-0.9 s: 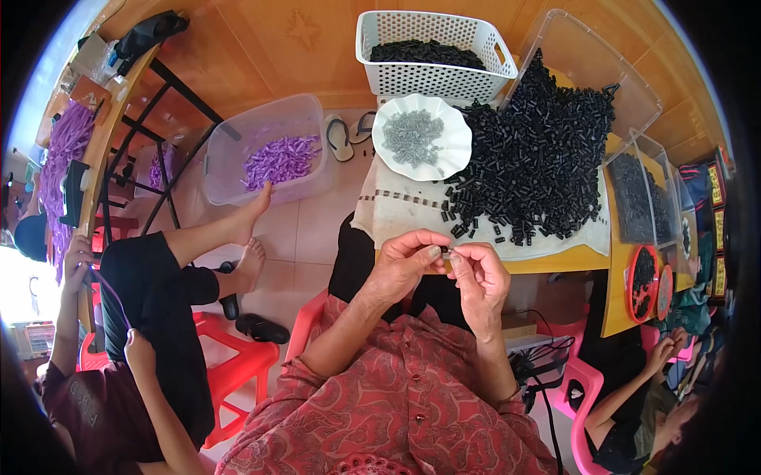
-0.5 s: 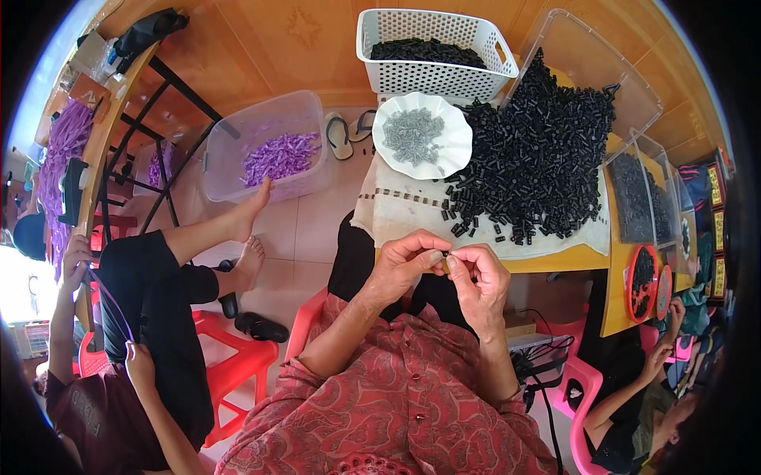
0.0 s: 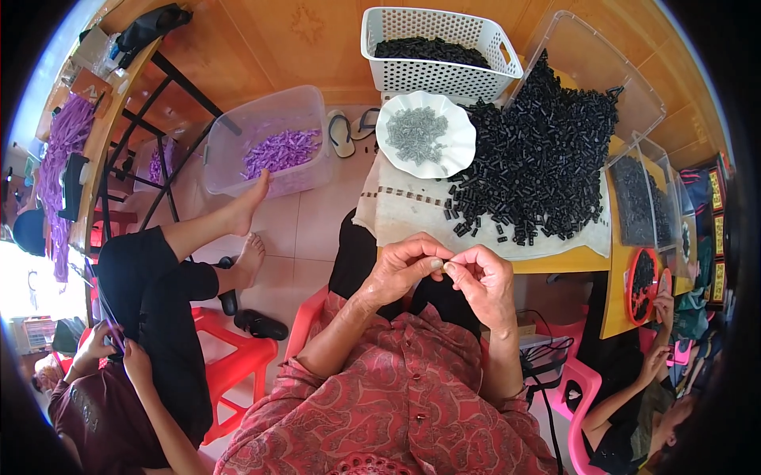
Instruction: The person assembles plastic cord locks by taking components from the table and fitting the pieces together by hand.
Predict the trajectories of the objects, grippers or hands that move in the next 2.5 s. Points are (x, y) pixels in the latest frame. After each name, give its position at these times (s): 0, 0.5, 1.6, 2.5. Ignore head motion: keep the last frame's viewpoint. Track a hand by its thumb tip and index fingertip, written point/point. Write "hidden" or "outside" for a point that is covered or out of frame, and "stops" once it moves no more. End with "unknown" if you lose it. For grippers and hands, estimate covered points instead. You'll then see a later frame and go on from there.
black cord lock being assembled: (445, 264) (435, 251) (436, 256) (438, 247)
small black plastic cord lock part: (474, 230) (474, 230) (474, 230) (461, 246)
left hand: (438, 262)/(449, 256) (424, 247)/(440, 243) (429, 259)/(437, 252) (428, 248)/(438, 240)
right hand: (451, 264)/(457, 265) (449, 252)/(448, 257) (471, 250)/(477, 246) (461, 251)/(466, 245)

